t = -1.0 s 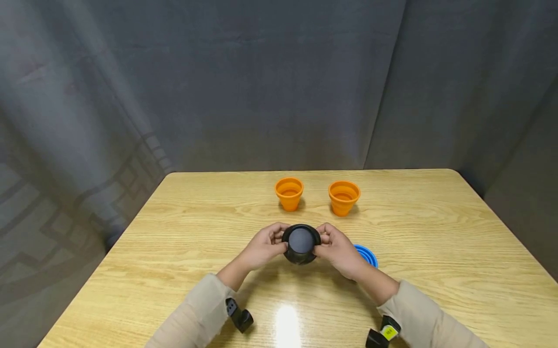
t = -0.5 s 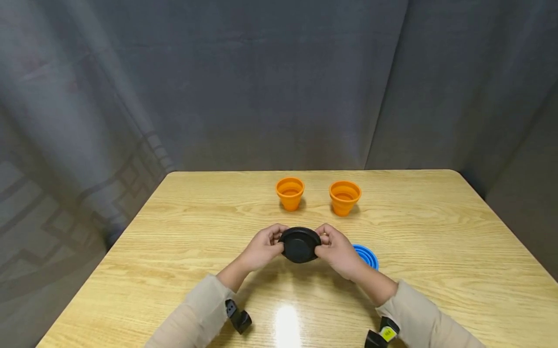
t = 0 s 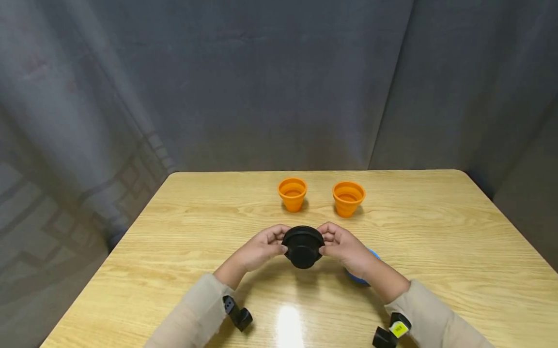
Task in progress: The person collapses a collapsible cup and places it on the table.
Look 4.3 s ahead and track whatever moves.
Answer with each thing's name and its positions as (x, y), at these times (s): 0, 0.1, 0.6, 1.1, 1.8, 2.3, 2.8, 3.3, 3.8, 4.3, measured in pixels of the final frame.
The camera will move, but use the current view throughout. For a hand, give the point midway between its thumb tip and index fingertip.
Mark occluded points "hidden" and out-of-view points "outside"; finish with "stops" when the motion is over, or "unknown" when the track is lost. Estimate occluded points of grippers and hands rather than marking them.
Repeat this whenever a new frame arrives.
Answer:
black collapsible cup: (303, 246) (305, 247) (307, 252) (307, 261) (303, 250) stops
left hand: (294, 245) (296, 247) (301, 250) (302, 259) (300, 245) (300, 242) (299, 246) (297, 250) stops
right hand: (320, 247) (322, 248) (321, 251) (319, 265) (316, 258) (314, 255) stops

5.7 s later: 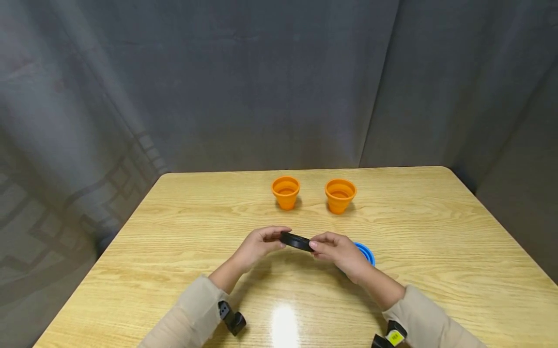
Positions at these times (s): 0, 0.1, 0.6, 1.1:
black collapsible cup: (297, 242) (296, 243) (298, 249) (298, 258)
left hand: (291, 239) (290, 241) (289, 249) (292, 258)
right hand: (314, 245) (314, 247) (314, 251) (314, 261)

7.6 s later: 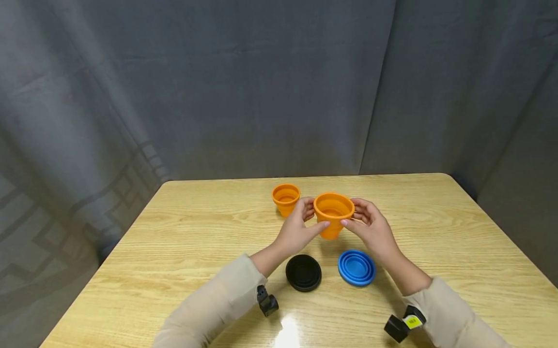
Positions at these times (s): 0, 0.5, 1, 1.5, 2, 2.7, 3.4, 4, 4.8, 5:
orange collapsible cup: (333, 215) (325, 227) (317, 241) (310, 254) (310, 258) (310, 263) (310, 264) (312, 262) (306, 249) (307, 249)
left hand: (327, 211) (316, 223) (308, 232) (303, 243) (302, 248) (304, 249) (304, 253) (305, 254) (299, 241) (301, 240)
right hand: (351, 210) (342, 219) (334, 230) (328, 240) (327, 246) (329, 255) (325, 256) (328, 256) (321, 255) (320, 253)

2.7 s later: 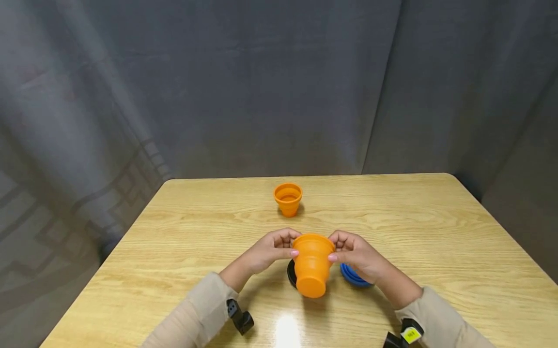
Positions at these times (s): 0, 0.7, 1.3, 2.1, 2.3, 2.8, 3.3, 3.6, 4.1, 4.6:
orange collapsible cup: (312, 263) (312, 264) (314, 262) (308, 249) stops
right hand: (331, 255) (327, 256) (330, 256) (323, 255) (322, 253) (323, 245) (324, 246) stops

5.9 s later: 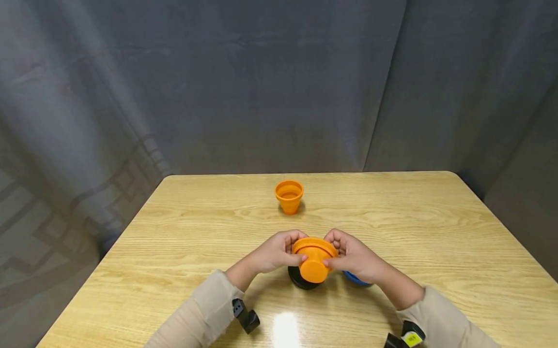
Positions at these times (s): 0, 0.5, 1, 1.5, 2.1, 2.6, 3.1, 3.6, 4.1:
orange collapsible cup: (314, 258) (314, 253) (313, 249) (313, 247) (313, 250) (311, 252) (312, 256) (315, 247) (317, 238)
left hand: (313, 256) (312, 249) (311, 241) (312, 242) (309, 245) (303, 249) (306, 256) (308, 247) (311, 238)
right hand: (326, 259) (328, 252) (326, 253) (326, 248) (326, 249) (325, 252) (325, 255) (331, 245) (333, 241)

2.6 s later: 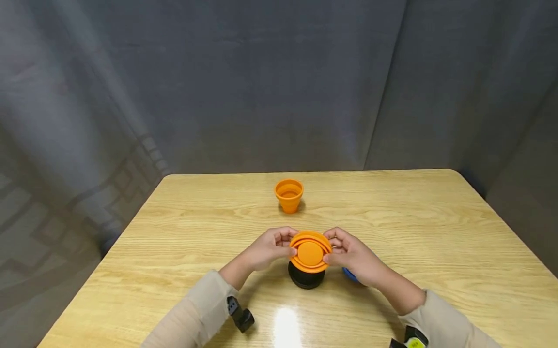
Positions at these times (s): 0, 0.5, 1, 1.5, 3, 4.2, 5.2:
orange collapsible cup: (310, 251) (311, 256) (315, 247) (316, 238) (287, 243) (258, 262) (258, 264)
left hand: (303, 249) (306, 256) (308, 247) (311, 237) (280, 242) (252, 263) (253, 266)
right hand: (325, 251) (325, 254) (331, 244) (333, 241) (300, 244) (270, 262) (272, 262)

